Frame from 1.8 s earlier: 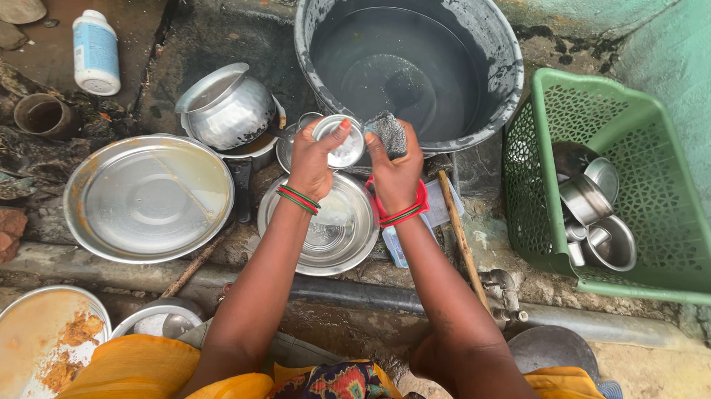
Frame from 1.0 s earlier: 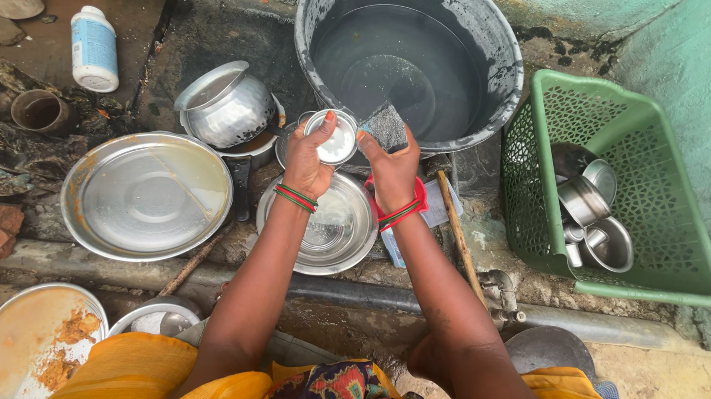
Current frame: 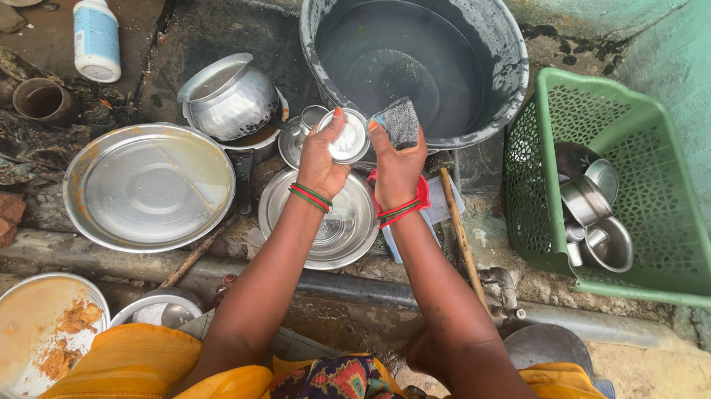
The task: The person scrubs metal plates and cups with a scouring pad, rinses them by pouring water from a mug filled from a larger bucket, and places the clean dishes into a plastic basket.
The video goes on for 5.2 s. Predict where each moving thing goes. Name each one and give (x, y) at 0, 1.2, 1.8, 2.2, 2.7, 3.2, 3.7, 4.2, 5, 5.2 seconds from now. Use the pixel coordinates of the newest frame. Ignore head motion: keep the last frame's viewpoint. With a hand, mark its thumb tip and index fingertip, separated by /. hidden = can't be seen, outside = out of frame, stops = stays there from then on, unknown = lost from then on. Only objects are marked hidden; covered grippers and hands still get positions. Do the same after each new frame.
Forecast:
small round steel lid: (343, 135) (340, 120) (345, 127) (344, 126) (348, 124) (349, 126) (342, 132) (345, 130) (341, 132) (339, 136)
grey scouring pad: (398, 123) (384, 146) (392, 147) (389, 151) (397, 138) (395, 150) (397, 143) (352, 152) (344, 179) (385, 142)
left hand: (336, 112)/(343, 112) (340, 112)/(337, 105) (334, 113)/(340, 109) (335, 115)/(341, 110) (347, 120)/(350, 112) (345, 115)/(348, 112) (332, 115)/(340, 112) (329, 120)/(339, 116) (320, 109)/(334, 107) (317, 111)/(333, 111)
right hand: (372, 125)/(382, 114) (360, 142)/(376, 129) (370, 142)/(389, 127) (367, 145)/(397, 134) (374, 137)/(377, 129) (373, 144)/(390, 132) (383, 138)/(394, 127) (355, 160)/(351, 128) (355, 191)/(342, 157) (379, 151)/(381, 129)

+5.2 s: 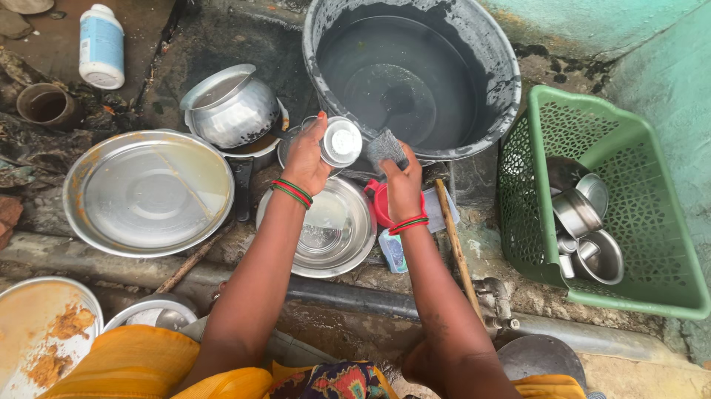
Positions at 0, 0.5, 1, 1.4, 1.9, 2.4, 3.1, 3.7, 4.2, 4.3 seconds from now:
small round steel lid: (340, 142) (345, 163) (333, 162) (339, 156) (337, 161) (333, 159) (347, 169) (345, 172) (347, 172) (348, 177)
grey scouring pad: (386, 150) (354, 162) (342, 157) (377, 146) (342, 162) (376, 144) (363, 153) (359, 156) (365, 153) (359, 160)
left hand: (320, 117)/(335, 118) (344, 123)/(353, 121) (322, 115)/(344, 134) (315, 108)/(358, 117) (314, 109)/(354, 132) (301, 105)/(346, 139) (331, 111)/(339, 120) (321, 118)/(357, 150) (328, 116)/(351, 141) (333, 114)/(353, 143)
right hand: (379, 158)/(382, 137) (340, 181)/(350, 147) (345, 177)/(345, 145) (366, 151)/(375, 146) (351, 177)/(336, 143) (365, 149)/(374, 133) (357, 161)/(360, 139) (354, 162)/(355, 147) (356, 162)/(369, 150) (361, 168)/(360, 152)

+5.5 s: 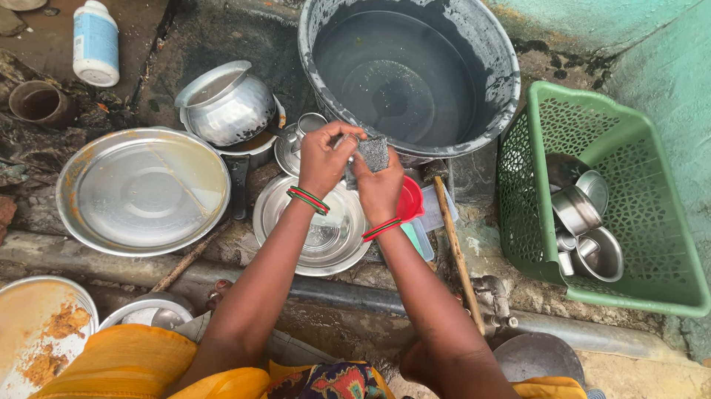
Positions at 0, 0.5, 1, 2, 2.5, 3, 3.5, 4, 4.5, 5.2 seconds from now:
small round steel lid: (348, 155) (345, 146) (354, 162) (350, 146) (346, 158) (342, 154) (350, 153) (356, 169) (353, 157) (357, 157)
grey scouring pad: (373, 154) (374, 143) (373, 148) (362, 156) (349, 179) (347, 174) (361, 157) (373, 152) (366, 163) (368, 164)
left hand: (352, 137)/(362, 134) (343, 132)/(356, 122) (355, 129)/(370, 133) (343, 129)/(366, 134) (345, 139)/(359, 143) (337, 127)/(362, 140) (340, 129)/(363, 146) (361, 131)/(370, 128) (330, 118)/(374, 147) (341, 118)/(374, 148)
right hand: (353, 153)/(361, 147) (355, 142)/(367, 136) (361, 150)/(371, 139) (347, 165)/(360, 141) (350, 188)/(342, 165) (347, 181)/(337, 157) (345, 169)/(347, 164) (362, 160)/(365, 156) (351, 168)/(362, 150) (348, 169)/(363, 144)

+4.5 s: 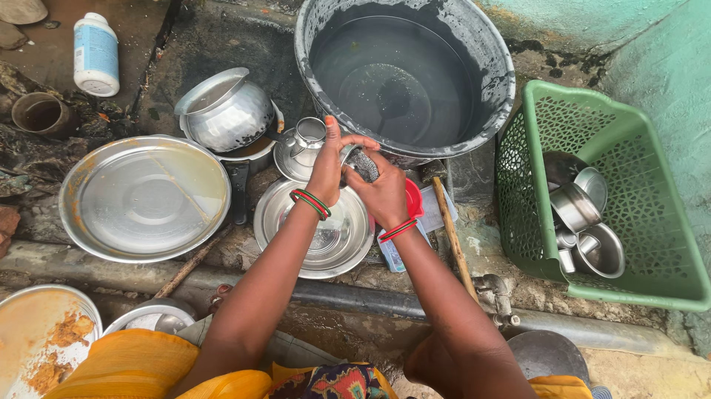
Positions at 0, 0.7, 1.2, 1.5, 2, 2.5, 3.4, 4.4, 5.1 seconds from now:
left hand: (325, 121)/(370, 148) (336, 120)/(371, 150) (341, 117)/(370, 144) (370, 146)/(383, 140) (360, 136)/(375, 135) (356, 139)/(377, 142) (354, 137)/(375, 134) (350, 127)/(366, 134) (349, 134)/(361, 144)
right hand: (348, 170)/(359, 152) (344, 171)/(360, 145) (347, 174)/(351, 156) (370, 154)/(366, 153) (356, 166)/(360, 148) (366, 167)/(367, 147) (356, 163)/(367, 145) (353, 172)/(353, 154) (348, 181)/(349, 162)

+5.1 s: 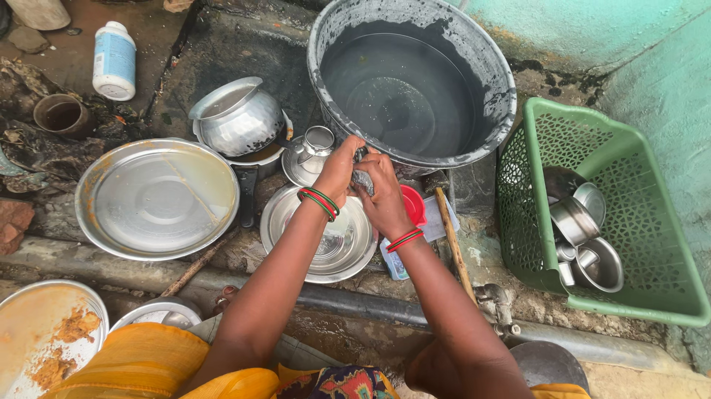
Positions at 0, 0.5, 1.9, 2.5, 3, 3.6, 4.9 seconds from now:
grey scouring pad: (363, 181) (388, 150) (370, 170) (367, 181) (391, 153) (372, 176) (379, 175)
right hand: (355, 186)/(357, 167) (368, 153)/(373, 156) (355, 174)/(363, 156) (369, 193)/(356, 172) (374, 148)/(372, 147) (358, 185)/(358, 164) (360, 185)/(360, 168)

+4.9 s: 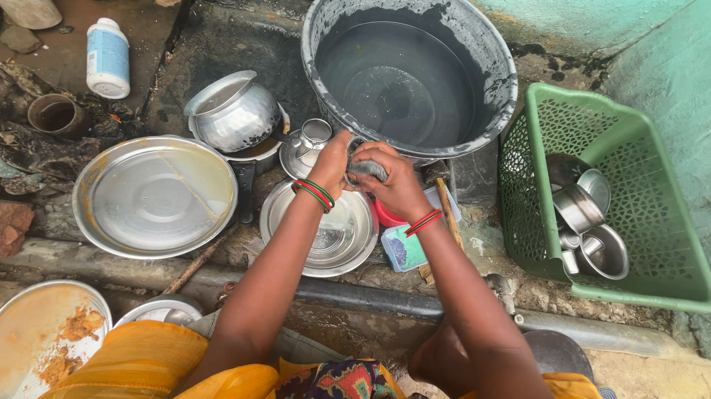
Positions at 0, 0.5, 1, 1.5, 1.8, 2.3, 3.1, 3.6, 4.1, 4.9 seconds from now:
small round steel lid: (353, 157) (340, 176) (330, 190) (298, 193) (292, 225) (310, 217) (328, 196) (331, 189) (337, 185) (344, 189)
grey scouring pad: (368, 168) (387, 153) (409, 242) (399, 213) stops
left hand: (346, 136)/(361, 144) (353, 141)/(368, 134) (331, 183)/(335, 172) (293, 183)/(300, 175) (287, 218)/(295, 209) (310, 207)/(312, 201) (321, 205)/(328, 183) (326, 191)/(333, 176) (327, 195)/(340, 187) (337, 190)/(341, 173)
right hand: (356, 178)/(356, 161) (366, 145)/(369, 143) (406, 257)/(415, 244) (376, 168)/(367, 168) (350, 191)/(353, 182) (406, 193)/(402, 191) (404, 189)/(399, 192) (404, 189)/(404, 185) (366, 176)/(357, 175) (387, 176)/(380, 175)

